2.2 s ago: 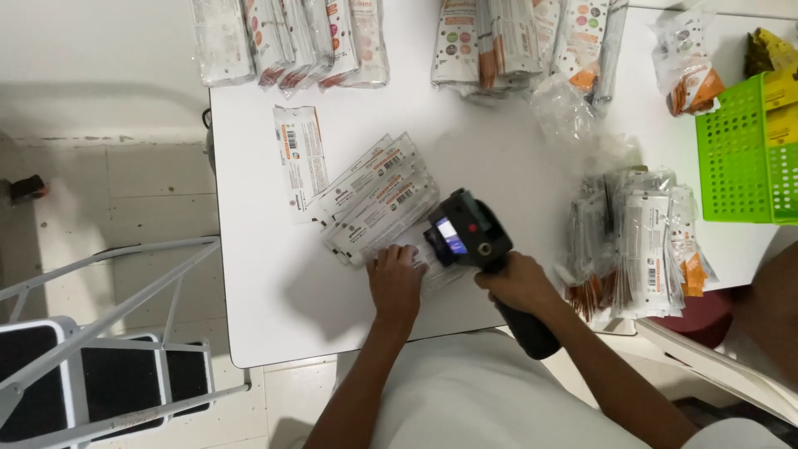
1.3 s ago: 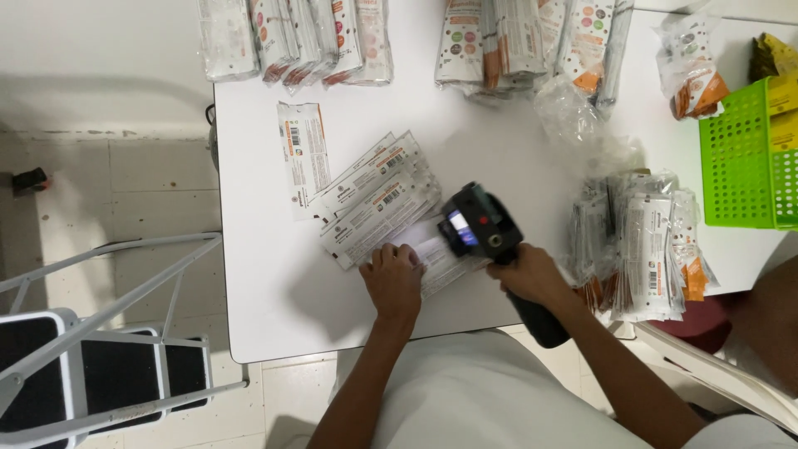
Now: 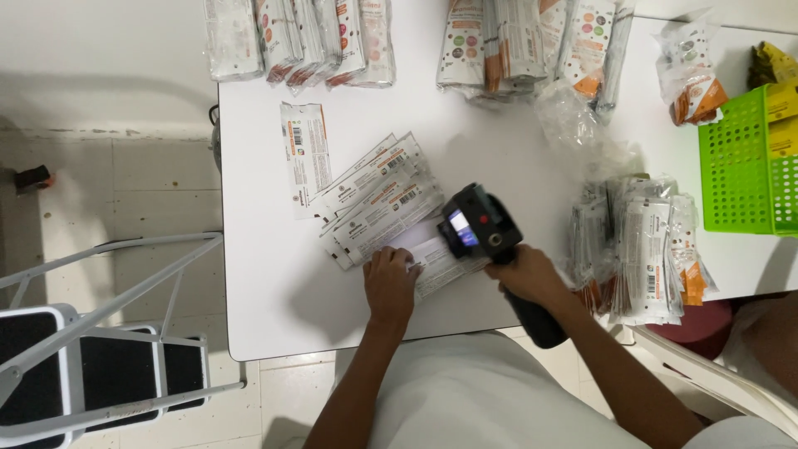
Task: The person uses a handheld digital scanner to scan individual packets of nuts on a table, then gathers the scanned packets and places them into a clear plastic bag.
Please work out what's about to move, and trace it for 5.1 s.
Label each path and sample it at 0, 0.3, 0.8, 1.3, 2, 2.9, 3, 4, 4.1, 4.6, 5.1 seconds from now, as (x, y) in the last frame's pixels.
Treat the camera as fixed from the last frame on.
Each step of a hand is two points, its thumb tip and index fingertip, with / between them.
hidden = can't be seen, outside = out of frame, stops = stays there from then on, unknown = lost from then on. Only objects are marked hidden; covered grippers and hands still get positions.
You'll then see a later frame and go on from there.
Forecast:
black handheld scanner: (491, 239) (541, 228) (545, 231) (478, 250) (478, 244) (521, 226) (532, 223) (532, 229) (502, 237) (474, 245) (489, 243)
left hand: (419, 267)/(410, 263) (418, 267)/(409, 261) (417, 267)/(410, 267) (421, 269)/(410, 264) (419, 269)/(409, 266) (412, 264)/(406, 262) (409, 261)/(401, 261) (381, 247)/(368, 233) (408, 259)/(400, 247) (418, 268)/(410, 260) (415, 268)/(405, 260)
right hand: (487, 274)/(498, 283) (521, 258)/(533, 274) (522, 262)/(535, 277) (477, 284)/(487, 289) (475, 279)/(488, 287) (503, 259)/(517, 270) (512, 256)/(524, 267) (513, 260)/(527, 269) (493, 272)/(507, 277) (473, 278)/(485, 288) (483, 276)/(495, 286)

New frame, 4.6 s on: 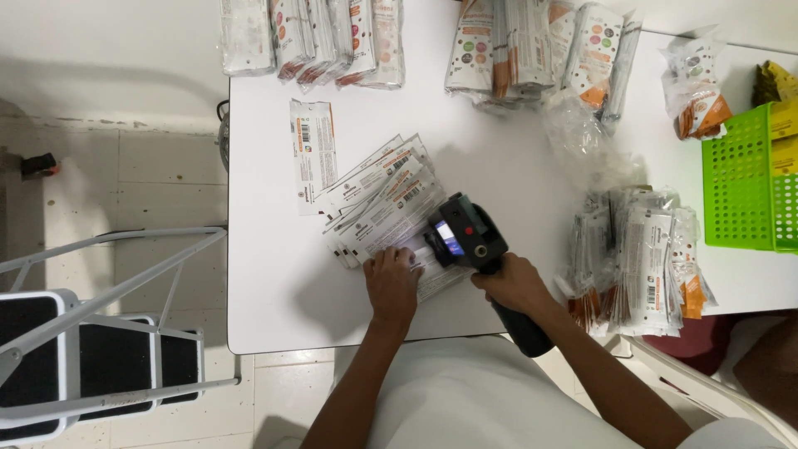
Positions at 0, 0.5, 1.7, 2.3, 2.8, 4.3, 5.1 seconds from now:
black handheld scanner: (476, 247) (492, 245) (487, 246) (549, 220) (493, 240) (483, 248) (481, 248)
neat stack of white packets: (434, 274) (435, 270) (442, 273) (454, 267) (444, 270) (443, 279) (444, 280)
left hand: (420, 269)/(412, 260) (416, 269)/(407, 260) (427, 269)/(417, 261) (399, 256)/(390, 250) (426, 273)/(419, 263) (425, 266)/(420, 259) (428, 275)/(419, 266)
right hand: (475, 280)/(486, 291) (484, 279)/(496, 289) (488, 281)/(498, 288) (535, 256)/(544, 261) (491, 274)/(502, 281) (484, 283)/(495, 289) (484, 282)/(496, 290)

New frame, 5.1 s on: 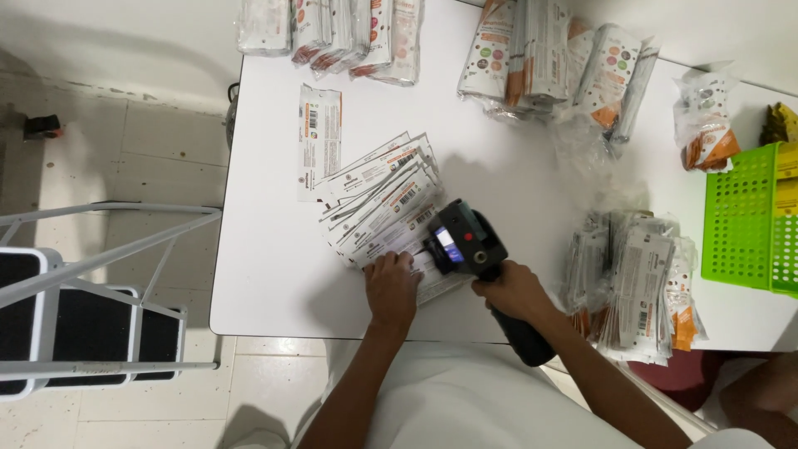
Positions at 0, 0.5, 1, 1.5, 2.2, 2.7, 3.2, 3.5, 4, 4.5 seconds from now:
black handheld scanner: (475, 253) (549, 232) (480, 253) (496, 247) (554, 235) (560, 240) (551, 250) (553, 254) (558, 253) (561, 253)
neat stack of white packets: (434, 282) (450, 272) (437, 280) (446, 275) (453, 268) (455, 265) (453, 264) stops
left hand: (419, 275)/(411, 266) (419, 273)/(411, 273) (423, 274)/(414, 264) (432, 267)/(426, 254) (416, 263)/(413, 258) (427, 267)/(418, 251) (425, 267)/(419, 251) (422, 265)/(417, 250) (422, 262)/(419, 249) (526, 309)/(524, 267)
right hand: (474, 287)/(486, 297) (525, 261)/(536, 275) (478, 284)/(489, 295) (488, 282)/(503, 295) (530, 264)/(542, 280) (525, 268)/(537, 268) (528, 290)/(524, 289) (525, 297)/(524, 278) (525, 293)/(530, 275) (529, 290)/(533, 273)

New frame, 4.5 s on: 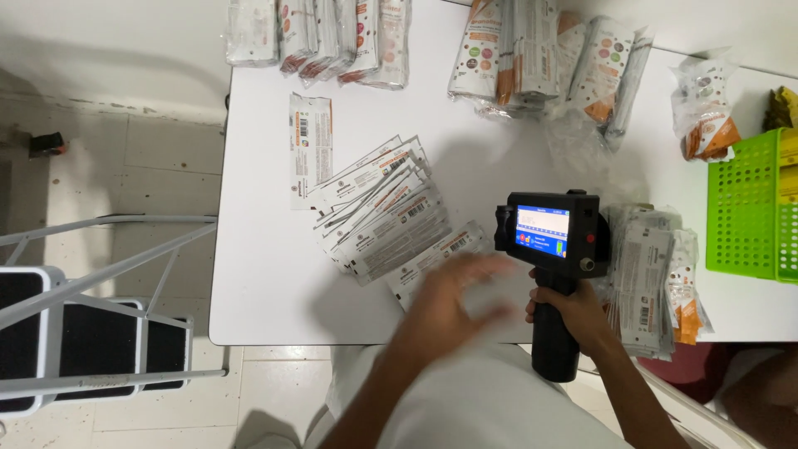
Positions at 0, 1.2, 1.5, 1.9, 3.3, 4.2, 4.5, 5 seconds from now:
black handheld scanner: (556, 252) (536, 247) (471, 258) (529, 237) (520, 238) (511, 249) (476, 261) (471, 266)
neat stack of white packets: (433, 267) (433, 267) (429, 288) (442, 279) (441, 277) (439, 280) (433, 288) (431, 293)
left hand: (516, 313)/(513, 271) (395, 246)/(388, 229) (419, 275)/(408, 263) (392, 251)/(388, 250) (410, 278)/(404, 271) (384, 252)/(377, 245) (418, 282)/(410, 275) (420, 281)/(408, 267)
right hand: (524, 291)/(529, 274) (509, 278)/(517, 283) (465, 302)/(475, 303) (505, 275)/(518, 289) (503, 278)/(512, 283) (498, 294)/(508, 302) (478, 302)/(487, 307) (473, 309)/(482, 311)

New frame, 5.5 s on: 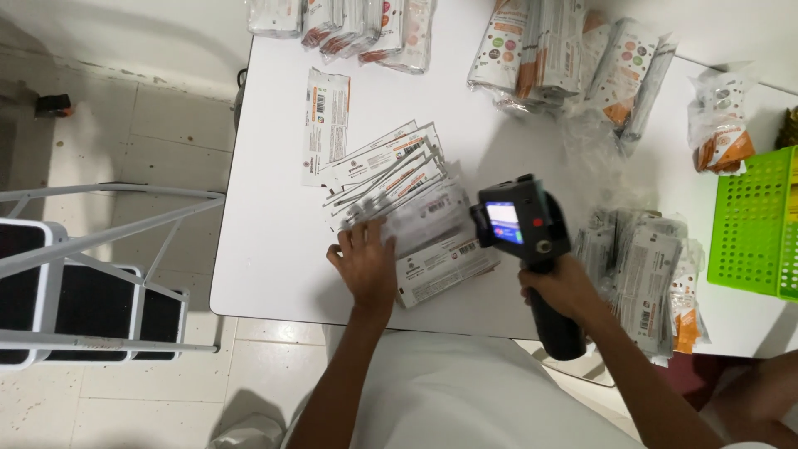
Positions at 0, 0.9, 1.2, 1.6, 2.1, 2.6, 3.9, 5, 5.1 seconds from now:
black handheld scanner: (529, 237) (481, 252) (530, 232) (540, 238) (528, 244) (513, 236) (527, 235) (558, 241) (562, 243)
fanned pile of white packets: (388, 186) (388, 186) (388, 186) (388, 186) (388, 186) (388, 186) (388, 186) (398, 185) (407, 172)
left hand: (387, 241)/(381, 224) (421, 264)/(414, 252) (418, 263)/(414, 252) (417, 262)/(412, 253) (392, 242)/(383, 225) (417, 266)/(413, 261) (416, 264)/(411, 260) (402, 239)/(391, 205) (405, 220)/(398, 185)
right hand: (512, 278)/(521, 289) (479, 290)/(488, 296) (513, 272)/(522, 281) (517, 278)/(527, 288) (510, 283)/(522, 294) (510, 276)/(516, 281) (511, 278)/(519, 286) (533, 281)/(539, 296) (535, 282)/(541, 297)

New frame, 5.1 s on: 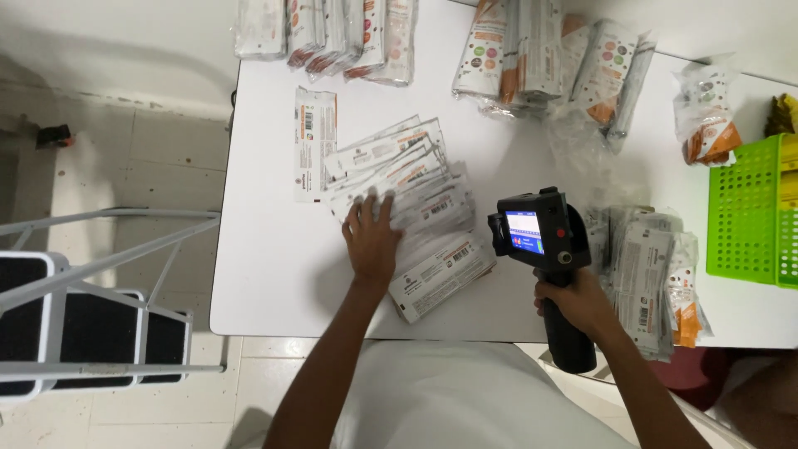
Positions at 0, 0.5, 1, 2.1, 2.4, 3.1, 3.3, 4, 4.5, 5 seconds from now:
black handheld scanner: (550, 247) (567, 263) (498, 269) (522, 259) (559, 265) (520, 259) (544, 261) (539, 259) (521, 257) (507, 266)
neat stack of white packets: (440, 278) (455, 267) (439, 270) (450, 266) (454, 265) (450, 269) (449, 269) (449, 269) (449, 269) (441, 272)
fanned pile of white packets: (397, 185) (399, 146) stops
left hand: (397, 232)/(388, 198) (447, 299)/(452, 244) (427, 268)/(421, 257) (422, 270)/(421, 250) (420, 259)/(419, 252) (420, 263)/(417, 256) (396, 232)/(389, 218) (399, 235)/(388, 214) (421, 268)/(418, 258) (423, 262)/(418, 255)
right hand: (526, 286)/(533, 302) (539, 298)/(545, 312) (483, 305)/(490, 314) (500, 294)/(508, 304) (515, 290)/(534, 288) (498, 295)/(505, 305) (512, 295)/(520, 305) (509, 292)/(518, 303) (503, 294)/(509, 301) (491, 304)/(499, 316)

